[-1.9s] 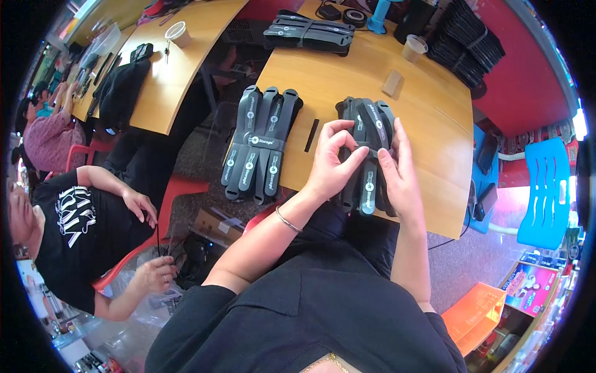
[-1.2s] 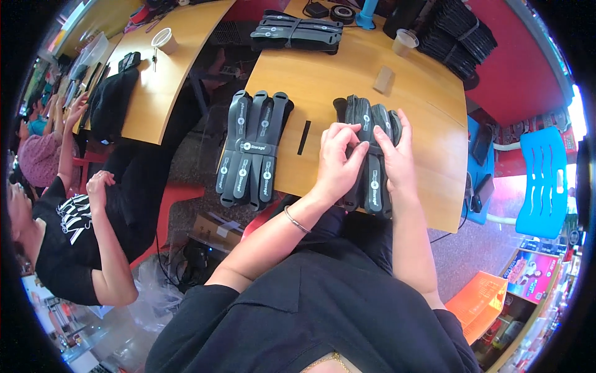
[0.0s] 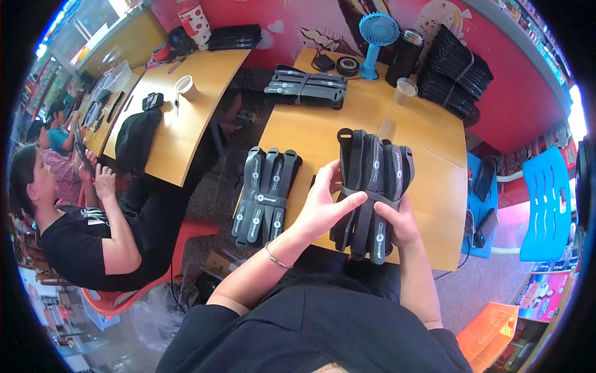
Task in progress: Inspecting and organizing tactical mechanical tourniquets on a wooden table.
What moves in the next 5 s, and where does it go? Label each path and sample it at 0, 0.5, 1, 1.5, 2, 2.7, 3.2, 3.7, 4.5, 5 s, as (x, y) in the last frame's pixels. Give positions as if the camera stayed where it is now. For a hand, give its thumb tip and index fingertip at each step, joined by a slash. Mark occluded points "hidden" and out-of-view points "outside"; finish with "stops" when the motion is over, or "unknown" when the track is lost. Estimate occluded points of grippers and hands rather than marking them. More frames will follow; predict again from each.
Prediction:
bundle of black and grey tourniquet straps: (372, 194) (314, 70) (299, 70) (301, 75) stops
left hand: (364, 193)/(349, 158) (292, 168)/(283, 141) (302, 184)/(298, 155) (381, 289)/(407, 278) (419, 320)/(443, 312) (416, 332)/(438, 329) (410, 335)/(438, 330) (406, 324)/(434, 316) outside outside/(365, 371)
right hand: (377, 201)/(382, 173) (323, 72)/(317, 53) (311, 77)/(306, 46) (385, 180)/(380, 142) (413, 242)/(414, 220) (408, 285)/(405, 268) (412, 284)/(409, 270) (419, 284)/(414, 274) (393, 319)/(382, 313) (389, 336)/(378, 327)

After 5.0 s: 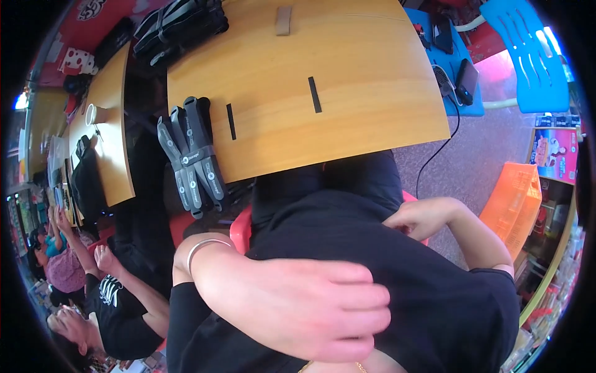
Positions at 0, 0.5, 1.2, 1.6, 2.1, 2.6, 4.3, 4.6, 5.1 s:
bundle of black and grey tourniquet straps: (193, 156) (193, 156) (193, 156) (193, 156) (209, 154) (272, 128) stops
left hand: (349, 344)/(351, 330) (328, 224)/(335, 210) (295, 232)/(291, 221) (203, 162)/(164, 158) (219, 162)/(179, 147) (266, 137)/(242, 112) (275, 140)/(243, 115) (273, 139)/(250, 119) (274, 140)/(255, 127)
right hand: (403, 245)/(385, 237) (401, 223)/(394, 216) (383, 198)/(379, 185) (324, 182)/(315, 169) (238, 179)/(231, 144) (309, 143)/(303, 121) (281, 125)/(257, 114) (279, 126)/(261, 115) (279, 122)/(268, 115)

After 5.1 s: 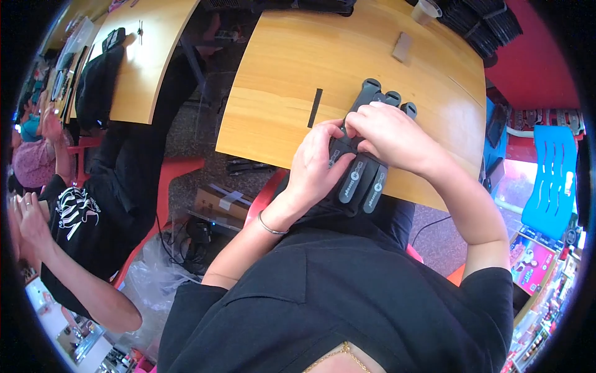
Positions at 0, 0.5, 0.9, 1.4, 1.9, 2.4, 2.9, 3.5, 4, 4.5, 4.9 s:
bundle of black and grey tourniquet straps: (368, 147) (366, 146) (367, 146) (367, 146) (370, 144) (370, 148) (375, 156) (370, 159) (371, 158) (364, 136) (365, 130)
left hand: (351, 155)/(342, 134) (351, 153)/(349, 129) (350, 152)/(349, 127) (349, 153)/(352, 128) (352, 151)/(356, 132) (352, 153)/(357, 137) (358, 159)/(361, 147) (371, 172)/(380, 157) (372, 168)/(373, 162) (368, 161)/(368, 153) (367, 142)/(370, 92)
right hand: (367, 143)/(363, 132) (362, 140)/(362, 131) (366, 146)/(364, 138) (369, 147)/(370, 143) (371, 147)/(364, 134) (376, 148)/(376, 144) (396, 158)/(400, 145) (391, 166)/(404, 143) (393, 167)/(412, 146) (389, 139)/(384, 95) (381, 123)/(380, 83)

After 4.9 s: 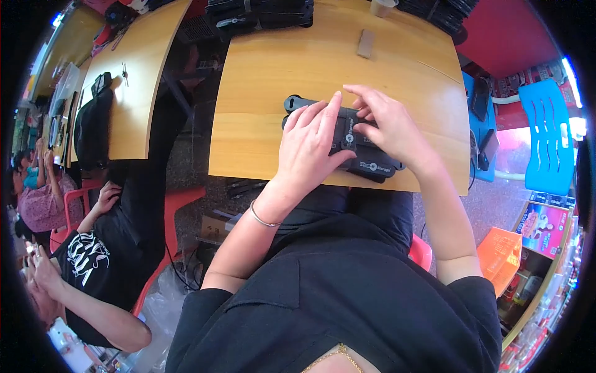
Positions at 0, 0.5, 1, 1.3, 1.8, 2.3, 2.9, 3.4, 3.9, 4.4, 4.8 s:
left hand: (351, 149)/(343, 99) (348, 156)/(341, 108) (349, 158)/(343, 112) (349, 157)/(342, 111) (347, 155)/(345, 117) (344, 151)/(342, 118) (338, 149)/(344, 142) (339, 145)/(339, 138) (343, 145)/(338, 139) (349, 133)/(346, 129) (348, 144)/(345, 134)
right hand: (361, 127)/(352, 87) (358, 124)/(345, 92) (359, 126)/(346, 99) (358, 118)/(346, 96) (367, 143)/(362, 134) (365, 141)/(364, 130) (360, 122)/(362, 107) (359, 118)/(358, 104) stops

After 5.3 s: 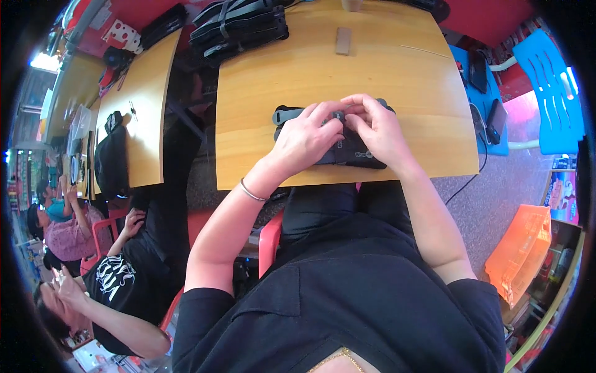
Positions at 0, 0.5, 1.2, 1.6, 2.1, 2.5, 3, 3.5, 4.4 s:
bundle of black and grey tourniquet straps: (334, 133) (337, 124) (334, 122) (330, 113) (332, 112) (327, 107) (324, 105) (326, 106) (329, 111)
left hand: (341, 135)/(337, 130) (339, 133)/(336, 130) (341, 130)/(334, 125) (341, 129)/(334, 126) (339, 123)/(334, 120) (338, 114)/(336, 111) (334, 110)/(332, 110) (335, 113)/(333, 111) (331, 106)/(328, 104)
right hand: (351, 115)/(350, 101) (349, 143)/(359, 120) (347, 138)/(356, 119) (351, 131)/(353, 112) (343, 133)/(352, 113) (341, 124)/(350, 99) (343, 115)/(348, 93) (342, 113)/(349, 110) (347, 134)/(352, 128)

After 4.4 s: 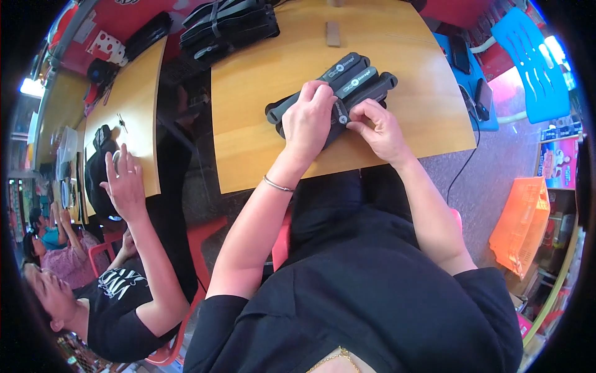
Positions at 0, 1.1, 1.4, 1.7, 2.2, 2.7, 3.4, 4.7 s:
bundle of black and grey tourniquet straps: (332, 101) (329, 107) (331, 107) (331, 107) (325, 104) (326, 102) (331, 93) (323, 83)
left hand: (334, 96)/(331, 94) (336, 98)/(334, 96) (336, 102)/(335, 99) (334, 100)/(333, 98) (326, 95)/(324, 93) (354, 147)/(319, 81) (324, 129)/(307, 71) (303, 115)/(303, 54)
right hand: (351, 122)/(356, 116) (343, 116)/(346, 115) (341, 109)/(343, 105) (340, 107)/(338, 108) (353, 118)/(350, 122) (372, 120)/(367, 119) (357, 144)/(379, 149) (410, 67)/(406, 63)

